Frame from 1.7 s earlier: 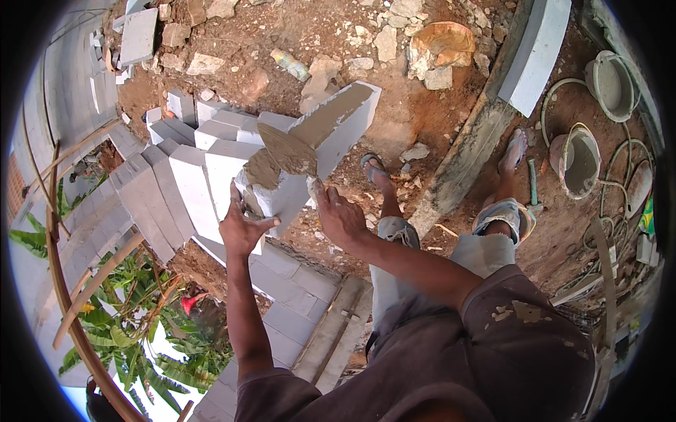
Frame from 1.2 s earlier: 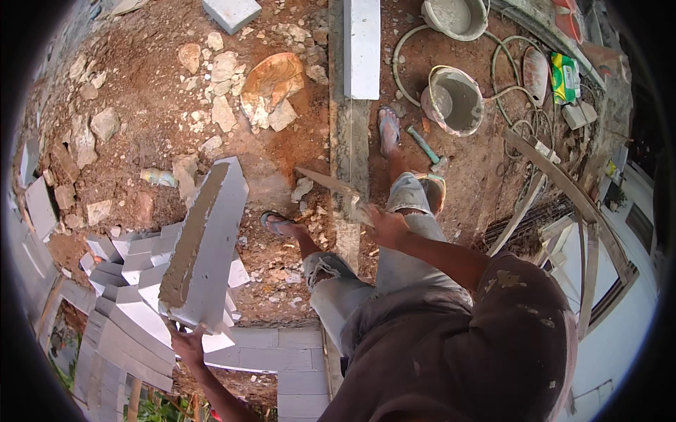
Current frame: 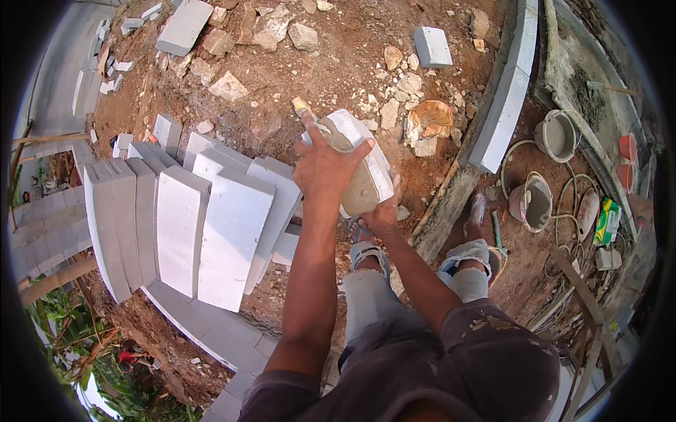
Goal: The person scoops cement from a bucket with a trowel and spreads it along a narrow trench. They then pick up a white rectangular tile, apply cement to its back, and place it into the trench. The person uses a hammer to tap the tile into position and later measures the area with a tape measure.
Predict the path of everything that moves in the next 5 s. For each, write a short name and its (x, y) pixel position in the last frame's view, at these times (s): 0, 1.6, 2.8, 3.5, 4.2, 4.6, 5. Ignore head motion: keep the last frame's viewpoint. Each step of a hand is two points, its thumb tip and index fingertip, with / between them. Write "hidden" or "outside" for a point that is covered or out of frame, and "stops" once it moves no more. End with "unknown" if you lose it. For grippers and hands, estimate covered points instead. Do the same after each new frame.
long white block: (354, 164) (476, 262) (458, 223) (454, 221) (451, 223) (455, 224) (446, 236)
left hand: (372, 147)/(303, 124) (421, 280)/(418, 289) (422, 274)/(419, 283) (427, 270)/(418, 275) (423, 269)/(416, 273) (428, 260)/(417, 249) (428, 271)/(416, 257)
right hand: (356, 205)/(385, 170) (472, 264)/(508, 254) (461, 212)/(490, 203) (459, 207)/(490, 202) (465, 202)/(491, 201) (462, 204)/(489, 200) (460, 204)/(487, 199)

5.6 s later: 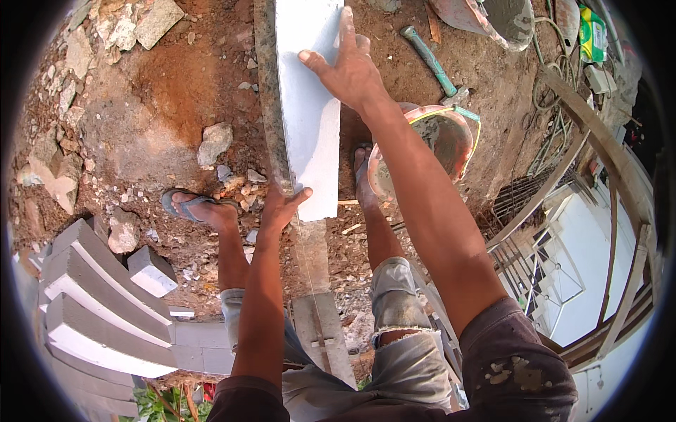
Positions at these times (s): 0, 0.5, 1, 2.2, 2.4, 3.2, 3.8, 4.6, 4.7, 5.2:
long white block: (312, 105) (303, 88) stops
red bucket with yellow handle: (431, 148) (411, 153) (458, 182) (486, 167) stops
green-handled hammer: (433, 65) (433, 65) (433, 65) (425, 59) (424, 88) (238, 6) (227, 29) (336, 22) (346, 23) (356, 18)
left hand: (312, 183)/(280, 157) (357, 33)/outside (346, 41)/(316, 5) (367, 42)/(331, 2) (358, 39)/outside (321, 76)/(279, 55) (321, 77)/(282, 57) (310, 62)/(281, 48) (305, 43)/(278, 33) (307, 29)/(289, 27)
right hand: (308, 61)/(364, 14) (464, 142)/(465, 139) (505, 262)/(510, 264) (442, 63)/(436, 73) (440, 80)/(433, 84) (284, 35)/outside (267, 33)/(269, 20) (342, 71)/(361, 44) (345, 75)/(364, 47) (347, 63)/(367, 46)

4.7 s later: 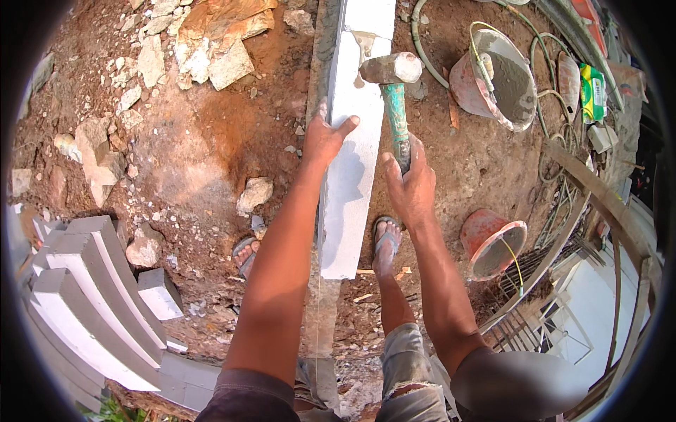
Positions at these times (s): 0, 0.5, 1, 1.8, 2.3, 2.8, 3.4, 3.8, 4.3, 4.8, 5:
green-handled hammer: (397, 114) (403, 109) (395, 108) (399, 121) (401, 195) (381, 248) (364, 249) (368, 248) (366, 267) (266, 223) (289, 224)
left hand: (357, 122)/(334, 108) (360, 110)/(344, 105) (359, 107)/(342, 101) (364, 107)/(339, 98) (359, 164)/(323, 137) (351, 236)/(321, 210) (350, 250)/(324, 227) (342, 281)/(321, 265) (348, 268)/(321, 249) (353, 264)/(326, 249) (357, 263)/(331, 247)
right hand: (389, 154)/(405, 133) (390, 145)/(406, 132) (389, 143)/(400, 135) (393, 146)/(405, 138) (389, 213)/(400, 199) (380, 250)/(388, 238) (381, 259)/(389, 250) (385, 257)/(393, 253) (388, 275)/(399, 269) (305, 221)/(297, 198) (319, 212)/(324, 199)

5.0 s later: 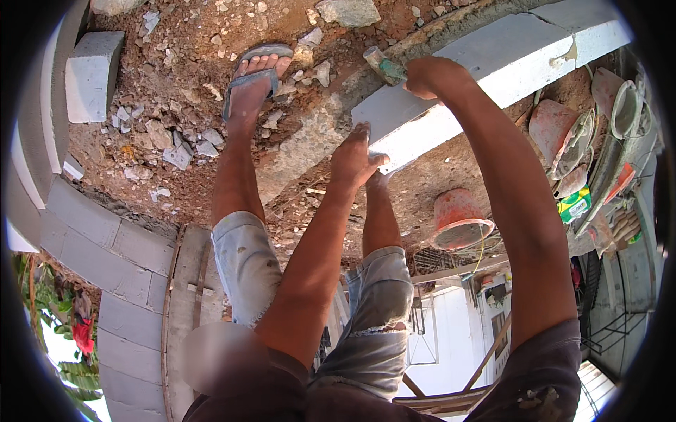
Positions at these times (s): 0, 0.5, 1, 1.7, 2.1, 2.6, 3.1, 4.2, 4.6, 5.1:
green-handled hammer: (391, 70) (395, 58) (495, 122) (524, 83) (526, 83) (525, 92) (525, 6) (522, 53) (499, 107) (493, 118)
left hand: (385, 160)/(362, 124) (384, 161)/(362, 125) (449, 116)/(423, 69) (492, 74)/(475, 51) (499, 77)/(482, 53) (494, 76)/(477, 40) (482, 91)/(458, 46) (484, 93)/(459, 48) (451, 107)/(427, 65) (435, 118)/(407, 77)
right hand: (414, 86)/(419, 78) (417, 81)/(423, 67) (486, 140)/(509, 131) (508, 103)/(525, 101) (510, 103)/(529, 101) (508, 113)/(525, 111) (531, 55)/(534, 35) (527, 93)/(538, 77) (495, 143)/(514, 129) (451, 48)/(449, 41)

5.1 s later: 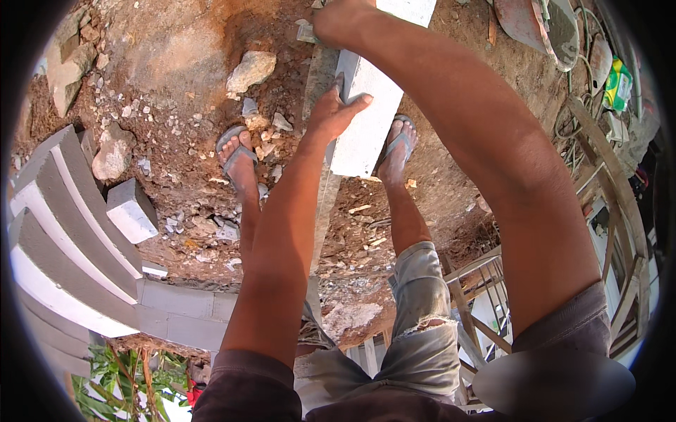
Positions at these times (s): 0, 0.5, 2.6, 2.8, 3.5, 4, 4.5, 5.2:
green-handled hammer: (424, 58) (427, 74) (451, 95) stops
left hand: (375, 101)/(338, 79) (376, 87)/(339, 62) (219, 369)/(165, 325) (220, 359)/(202, 341) (268, 360)/(252, 337) (239, 299)/(244, 282) unknown
right hand: (323, 38)/(326, 30) (414, 115)/(425, 95) (526, 254)/(532, 231) (544, 217)/(545, 203) (543, 194)/(537, 187) (595, 202)/(589, 192) unknown

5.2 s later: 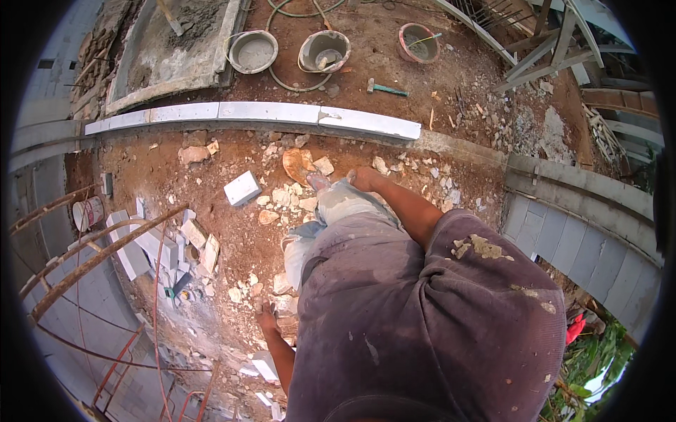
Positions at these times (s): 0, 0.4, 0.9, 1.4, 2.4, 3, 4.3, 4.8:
left hand: (267, 300)/(261, 296) (229, 266)/(225, 258) (219, 264)/(217, 267) (112, 307)/(118, 303) (63, 327)/(73, 334) (66, 328)/(82, 338) (51, 302)/(69, 318) (45, 266)/(58, 268)
right hand: (351, 183)/(353, 182) (352, 186)/(353, 185) (344, 190)/(343, 189) (299, 147)/(301, 150) (161, 78)/(165, 79) (85, 160)/(88, 159) (96, 244)/(99, 244) (110, 260)/(112, 259)

